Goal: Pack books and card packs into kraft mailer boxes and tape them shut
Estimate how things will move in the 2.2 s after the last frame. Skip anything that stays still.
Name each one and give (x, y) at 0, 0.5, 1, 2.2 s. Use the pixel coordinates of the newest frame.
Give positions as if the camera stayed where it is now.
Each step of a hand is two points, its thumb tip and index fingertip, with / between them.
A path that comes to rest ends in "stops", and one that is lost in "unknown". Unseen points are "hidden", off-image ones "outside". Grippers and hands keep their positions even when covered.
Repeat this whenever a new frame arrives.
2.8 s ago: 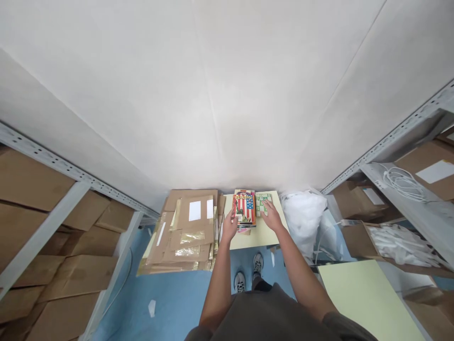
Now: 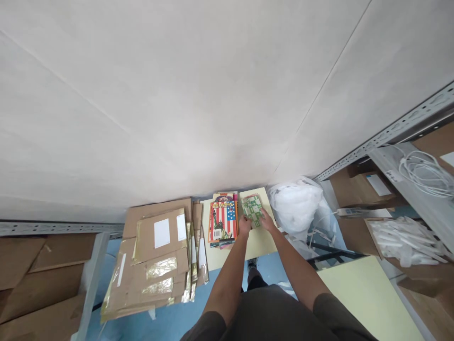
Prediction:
green and white checkered book: (253, 209) (248, 211) (257, 226) outside
left hand: (252, 218)/(250, 215) (238, 220)/(236, 210) (241, 241)/(245, 217) outside
right hand: (259, 216)/(258, 207) (256, 221)/(256, 208) (268, 247)/(272, 230) outside

